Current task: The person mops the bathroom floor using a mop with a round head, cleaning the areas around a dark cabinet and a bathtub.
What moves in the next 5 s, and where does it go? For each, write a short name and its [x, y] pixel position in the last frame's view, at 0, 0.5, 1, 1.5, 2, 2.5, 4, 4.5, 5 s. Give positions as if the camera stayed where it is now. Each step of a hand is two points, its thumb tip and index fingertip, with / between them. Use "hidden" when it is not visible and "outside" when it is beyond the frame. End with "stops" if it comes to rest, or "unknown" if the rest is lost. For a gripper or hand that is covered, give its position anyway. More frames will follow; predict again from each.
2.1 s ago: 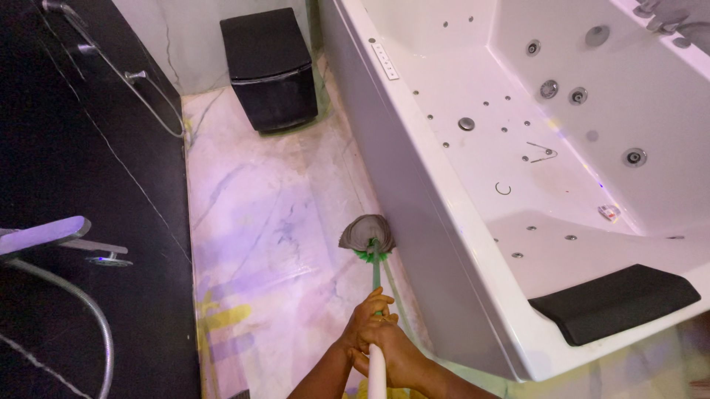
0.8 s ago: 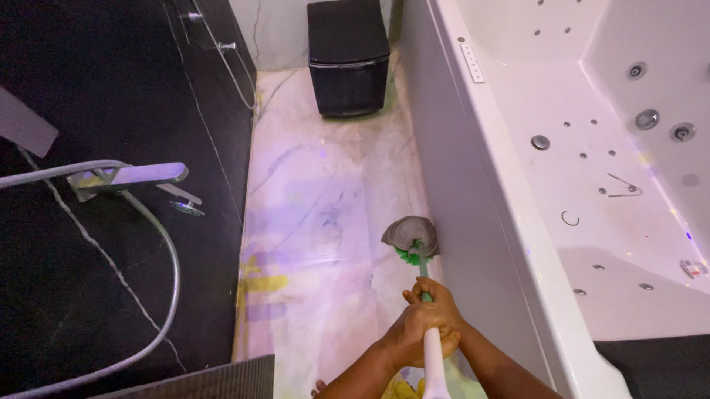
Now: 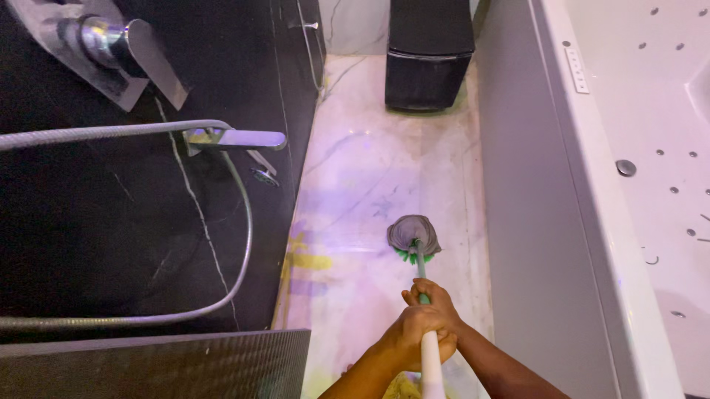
round-head mop with green and white handle: [422, 268] [385, 265] [351, 264] [327, 266] [309, 272] [308, 273] [333, 277] [359, 277] [389, 278]
left hand: [452, 337]/[437, 333] [414, 327]/[395, 330] [379, 320]/[358, 330] [356, 321]/[337, 333] [345, 321]/[329, 336] [344, 305]/[334, 294] [362, 315]/[359, 309] [379, 315]/[380, 312] [394, 307]/[403, 309]
right hand: [402, 295]/[417, 303] [372, 293]/[386, 298] [347, 296]/[360, 296] [330, 301]/[338, 301] [317, 294]/[317, 292] [345, 300]/[335, 270] [330, 349]/[345, 346] [352, 351]/[368, 351] [377, 348]/[392, 352]

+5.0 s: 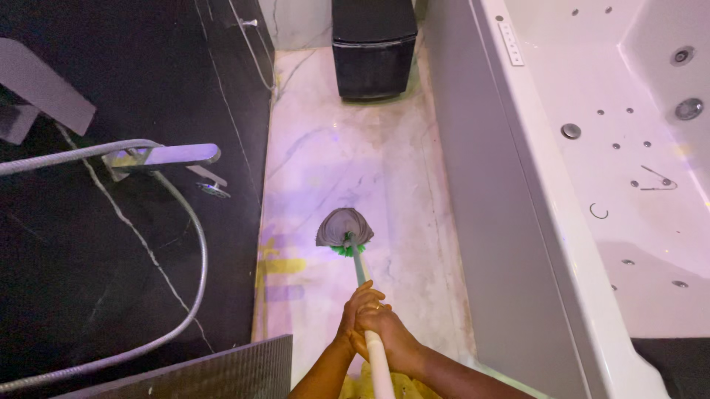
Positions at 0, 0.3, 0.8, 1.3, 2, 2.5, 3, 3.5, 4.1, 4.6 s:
round-head mop with green and white handle: [358, 267] [379, 264] [411, 263] [432, 266] [449, 271] [454, 266] [456, 264] [453, 267] [434, 273] [403, 276]
left hand: [369, 294]/[379, 295] [398, 309]/[397, 306] [425, 310]/[431, 312] [449, 311]/[445, 316] [458, 321]/[459, 319] [457, 287]/[458, 276] [495, 328]/[492, 299] [494, 345]/[489, 328] [472, 348]/[463, 334] [437, 347]/[427, 338]
right hand: [351, 337]/[366, 339] [368, 331]/[383, 336] [396, 328]/[410, 334] [418, 330]/[430, 334] [423, 331]/[440, 333] [447, 337]/[445, 285] [448, 308]/[453, 272] [432, 304]/[446, 305] [419, 311]/[429, 312] [396, 316]/[404, 317]

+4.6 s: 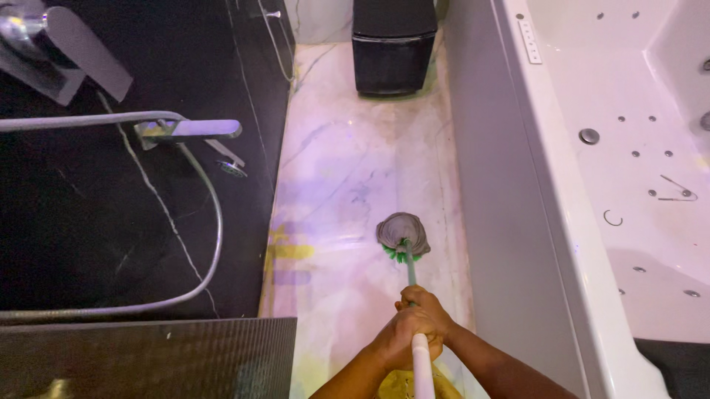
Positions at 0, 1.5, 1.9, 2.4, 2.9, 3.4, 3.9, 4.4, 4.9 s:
round-head mop with green and white handle: [410, 269] [316, 280] [299, 282] [291, 286] [293, 287] [293, 290] [298, 286] [299, 290] [324, 289]
left hand: [440, 339]/[431, 329] [343, 339]/[329, 345] [328, 338]/[313, 348] [322, 339]/[305, 353] [322, 337]/[302, 350] [326, 316]/[319, 314] [334, 319]/[327, 317] [331, 320]/[325, 324] [350, 325]/[345, 322]
right hand: [401, 309]/[408, 310] [323, 320]/[328, 319] [305, 325]/[314, 319] [297, 329]/[307, 322] [299, 326]/[293, 310] [334, 303]/[332, 283] [293, 382]/[302, 366] [293, 390]/[306, 380] [311, 387]/[326, 379]

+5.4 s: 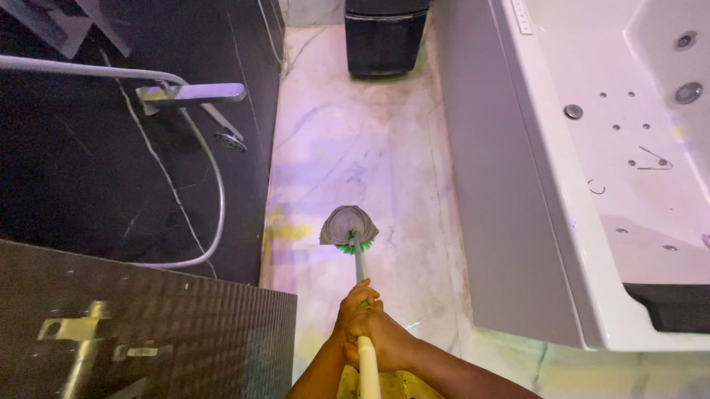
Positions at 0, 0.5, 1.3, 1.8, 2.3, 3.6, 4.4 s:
round-head mop with green and white handle: [359, 264] [398, 267] [437, 274] [447, 279] [459, 281] [471, 279] [433, 286]
left hand: [377, 304]/[373, 305] [412, 317]/[407, 317] [447, 317]/[435, 316] [458, 328]/[448, 328] [469, 326]/[457, 322] [547, 396]/[544, 370] outside/[476, 391]
right hand: [346, 352]/[361, 348] [379, 356]/[397, 354] [417, 353]/[437, 360] [425, 361]/[438, 365] [438, 348]/[453, 351] [448, 310]/[461, 298] [425, 293]/[434, 305]

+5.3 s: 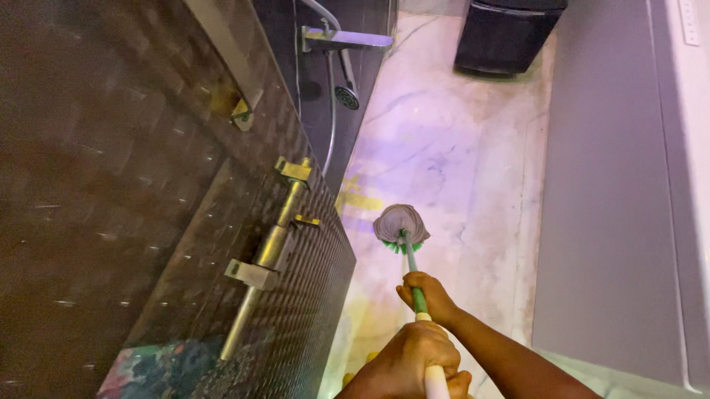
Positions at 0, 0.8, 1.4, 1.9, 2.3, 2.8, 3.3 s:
round-head mop with green and white handle: [412, 264] [369, 262] [368, 266] [376, 265] [379, 269] [408, 276] [458, 293]
left hand: [458, 366]/[427, 364] [449, 350]/[425, 362] [407, 297]/[397, 301] [414, 299]/[403, 296] [409, 302]/[404, 302] [427, 312]/[424, 316] [473, 334]/[465, 338]
right hand: [400, 291]/[413, 296] [369, 292]/[379, 291] [407, 285]/[409, 261] [381, 349]/[387, 333] [379, 339]/[393, 340] [400, 351]/[414, 355] [446, 371]/[461, 377]

